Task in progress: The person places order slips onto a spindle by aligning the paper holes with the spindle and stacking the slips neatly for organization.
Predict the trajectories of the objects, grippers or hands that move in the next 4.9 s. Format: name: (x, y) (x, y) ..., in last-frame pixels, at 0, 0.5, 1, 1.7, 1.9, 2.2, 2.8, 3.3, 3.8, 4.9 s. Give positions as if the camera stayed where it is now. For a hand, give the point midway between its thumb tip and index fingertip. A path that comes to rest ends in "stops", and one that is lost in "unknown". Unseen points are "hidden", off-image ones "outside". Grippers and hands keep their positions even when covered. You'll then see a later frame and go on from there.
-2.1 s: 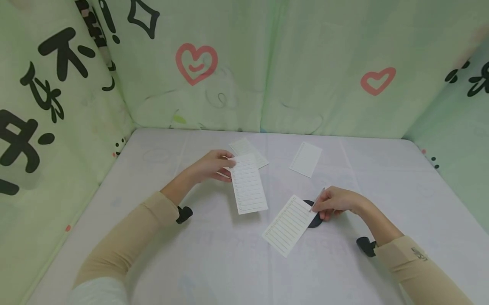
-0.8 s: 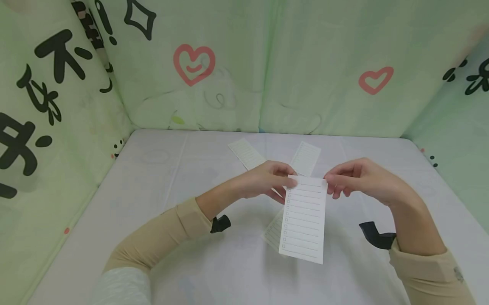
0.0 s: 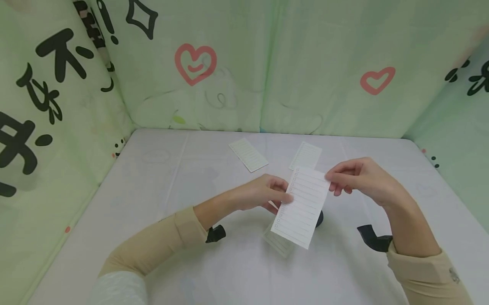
white lined order slip: (301, 208) (300, 202) (300, 205) (302, 206) (302, 207) (302, 205) (302, 204) (300, 207) (294, 217) (291, 224)
left hand: (299, 200) (285, 212) (283, 214) (285, 215) (285, 215) (286, 213) (287, 212) (284, 215) (279, 222) (275, 228)
right hand: (330, 179) (332, 179) (333, 185) (333, 186) (333, 186) (333, 184) (331, 183) (330, 188) (325, 202) (319, 210)

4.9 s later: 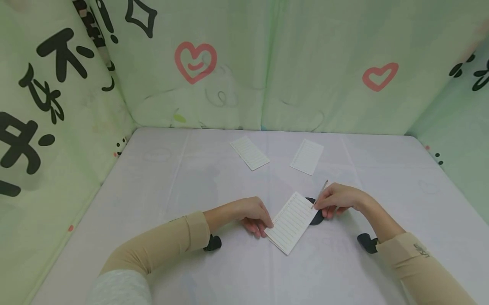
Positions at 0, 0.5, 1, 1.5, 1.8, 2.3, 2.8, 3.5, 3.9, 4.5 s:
left hand: (276, 227) (275, 226) (260, 192) (248, 158) (245, 147) stops

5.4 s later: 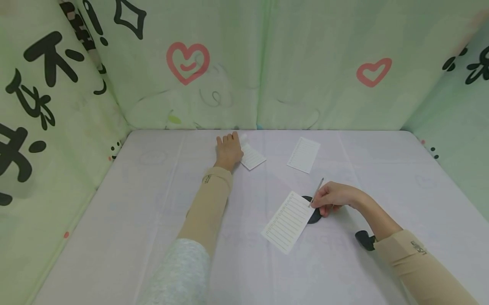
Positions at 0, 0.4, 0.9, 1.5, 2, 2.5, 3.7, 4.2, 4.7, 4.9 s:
white lined order slip: (250, 153) (251, 155) (249, 149) (263, 146) (272, 163) (283, 179) (303, 214) (300, 198) stops
left hand: (244, 142) (243, 141) (244, 134) (252, 132) (262, 145) (275, 155) (301, 180) (293, 205) (289, 207) (289, 208)

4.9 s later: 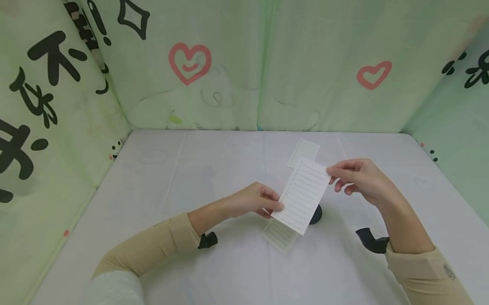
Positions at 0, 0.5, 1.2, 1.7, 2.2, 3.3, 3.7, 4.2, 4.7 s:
white lined order slip: (301, 196) (300, 198) (301, 200) (301, 199) (299, 202) (289, 217) (289, 219) stops
left hand: (289, 208) (288, 209) (288, 210) (288, 210) (286, 211) (277, 223) (275, 223) stops
right hand: (331, 173) (328, 176) (328, 177) (330, 178) (328, 183) (319, 203) (318, 205) stops

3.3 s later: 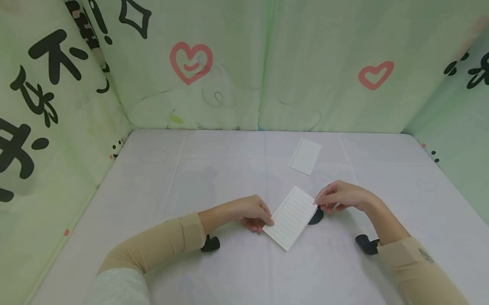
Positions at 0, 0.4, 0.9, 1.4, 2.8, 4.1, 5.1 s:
left hand: (278, 224) (276, 224) (273, 224) (273, 224) (300, 155) (303, 159) (298, 156)

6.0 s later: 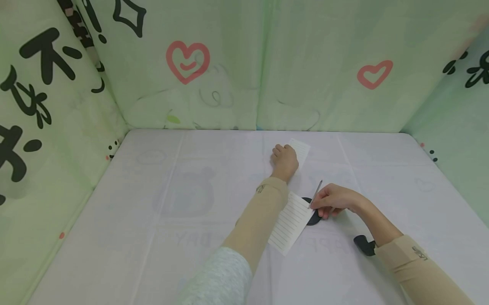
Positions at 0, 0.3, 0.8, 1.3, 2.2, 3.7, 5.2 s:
white lined order slip: (300, 153) (300, 153) (302, 152) (302, 152) (304, 134) (298, 171) (296, 198)
left hand: (293, 153) (294, 154) (296, 154) (295, 147) (296, 138) (286, 174) (285, 197)
right hand: (317, 208) (317, 208) (317, 208) (317, 209) (317, 208) (335, 155) (329, 181)

